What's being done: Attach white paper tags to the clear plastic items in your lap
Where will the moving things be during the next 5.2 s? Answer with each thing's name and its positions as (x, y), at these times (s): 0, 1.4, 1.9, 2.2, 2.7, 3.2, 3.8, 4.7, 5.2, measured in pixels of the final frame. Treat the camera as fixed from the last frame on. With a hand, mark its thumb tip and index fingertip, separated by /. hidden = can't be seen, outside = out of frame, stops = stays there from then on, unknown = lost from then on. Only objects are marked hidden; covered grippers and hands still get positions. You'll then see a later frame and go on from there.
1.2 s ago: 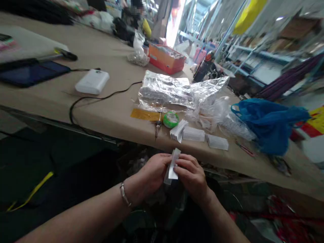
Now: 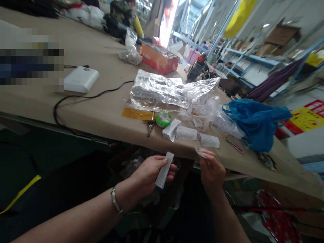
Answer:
bunch of white printed tags: (165, 169) (159, 182) (156, 182) (154, 182) (149, 181) (149, 180) (147, 157) (146, 145) (146, 143)
left hand: (171, 159)/(173, 162) (165, 172)/(166, 176) unknown

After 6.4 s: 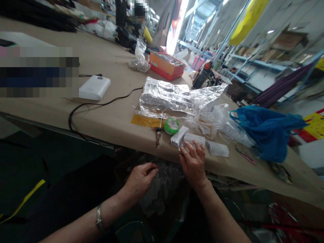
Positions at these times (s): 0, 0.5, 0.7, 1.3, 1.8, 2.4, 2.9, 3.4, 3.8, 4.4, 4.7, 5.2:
bunch of white printed tags: (181, 144) (175, 166) (173, 169) (174, 173) (174, 174) (173, 175) (172, 185) (169, 176) (169, 176) (171, 189) (169, 191) (168, 192)
white paper tag: hidden hidden hidden (190, 158) (173, 177) hidden hidden hidden hidden hidden hidden hidden
white paper tag: hidden hidden hidden hidden hidden (214, 156) (179, 170) (168, 181) hidden hidden hidden hidden
left hand: (159, 169)/(161, 172) (181, 160)/(181, 162) (178, 161)/(180, 161) (179, 165)/(182, 166) (182, 166)/(183, 167) (178, 167)/(179, 168) (184, 168)/(185, 170) (179, 167)/(178, 168) (176, 167)/(177, 169) (182, 180)/(183, 185) (180, 182)/(179, 187) (179, 181)/(179, 187)
right hand: (182, 154)/(179, 148) (181, 180)/(174, 179) (187, 160)/(191, 146) (194, 165)/(189, 164) (178, 180)/(173, 182) (215, 163)/(214, 155) (184, 179)/(178, 178) (173, 182)/(166, 182) (171, 186)/(169, 179) (177, 174)/(178, 176) (177, 177)/(176, 165) (178, 178)/(175, 164)

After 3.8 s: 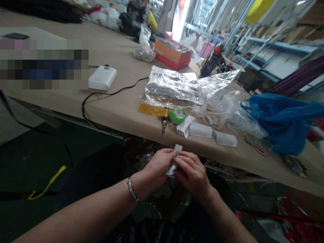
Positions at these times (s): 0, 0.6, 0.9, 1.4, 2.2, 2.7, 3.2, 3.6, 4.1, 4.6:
bunch of white printed tags: (174, 161) (176, 173) (174, 174) (173, 175) (171, 173) (167, 168) (161, 147) (160, 141) (161, 140) (161, 144)
left hand: (181, 153)/(183, 155) (187, 165)/(188, 170) (185, 166)/(184, 171) (184, 166)/(184, 171) (182, 166)/(182, 172) (177, 160)/(175, 167) (164, 146)/(166, 150) (160, 139)/(162, 143) (160, 138)/(163, 142) (159, 141)/(162, 145)
right hand: (177, 170)/(175, 163) (182, 160)/(183, 162) (182, 162)/(181, 152) (183, 163)/(180, 151) (179, 164)/(177, 151) (176, 154)/(176, 156) (165, 144)/(165, 146) (164, 140)/(164, 142) (165, 138)/(164, 141) (167, 144)/(168, 142)

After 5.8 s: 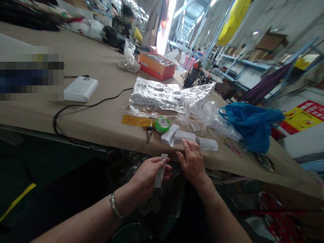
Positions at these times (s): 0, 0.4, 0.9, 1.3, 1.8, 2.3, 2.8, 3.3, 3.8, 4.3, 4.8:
bunch of white printed tags: (160, 171) (162, 176) (166, 177) (167, 176) (165, 177) (167, 178) (164, 178) (162, 179) (165, 194) (163, 196) (159, 192)
white paper tag: hidden (182, 147) (165, 178) hidden hidden hidden hidden hidden hidden hidden hidden
white paper tag: hidden hidden hidden hidden (205, 151) (186, 168) (162, 185) hidden hidden hidden hidden
left hand: (168, 160)/(170, 162) (168, 166)/(168, 166) (173, 166)/(174, 169) (174, 166)/(176, 167) (172, 168)/(172, 167) (174, 168)/(176, 170) (172, 170)/(172, 170) (168, 170)/(171, 171) (174, 178)/(177, 183) (172, 182)/(175, 187) (170, 179)/(171, 184)
right hand: (178, 153)/(181, 142) (185, 151)/(183, 152) (170, 181)/(166, 185) (185, 171)/(179, 164) (208, 158)/(205, 152) (192, 175)/(188, 174) (168, 187)/(163, 188) (167, 189)/(158, 189) (171, 189)/(163, 173) (168, 184)/(164, 172) (167, 181)/(164, 171)

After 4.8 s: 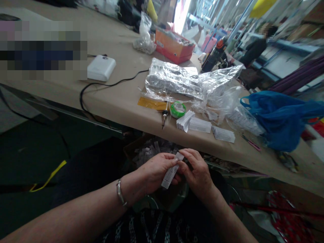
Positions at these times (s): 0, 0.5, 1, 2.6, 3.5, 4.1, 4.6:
bunch of white printed tags: (172, 170) (166, 165) (160, 140) (161, 134) hidden hidden hidden
bunch of white printed tags: hidden hidden hidden hidden hidden (186, 128) (177, 146)
left hand: (183, 161)/(184, 165) (175, 153)/(176, 160) (163, 143)/(165, 146) (159, 133)/(161, 138) (149, 155)/(151, 160) (162, 158)/(162, 164) (183, 139)/(182, 143)
right hand: (181, 161)/(178, 152) (175, 151)/(176, 155) (163, 140)/(164, 142) (165, 136)/(165, 137) unknown

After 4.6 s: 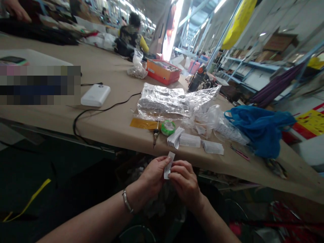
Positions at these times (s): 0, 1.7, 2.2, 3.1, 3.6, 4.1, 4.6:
bunch of white printed tags: (169, 165) (160, 180) (142, 203) (133, 199) (140, 198) (159, 191) (161, 187)
white paper tag: hidden hidden hidden (209, 155) (219, 157) (158, 192) (159, 195)
left hand: (174, 158)/(174, 161) (165, 171)/(166, 172) (146, 201)/(145, 202) (142, 191)/(142, 190) (148, 189)/(149, 188) (168, 181)/(169, 181) (167, 176)/(168, 178)
right hand: (173, 175)/(169, 177) (204, 159)/(210, 148) unknown

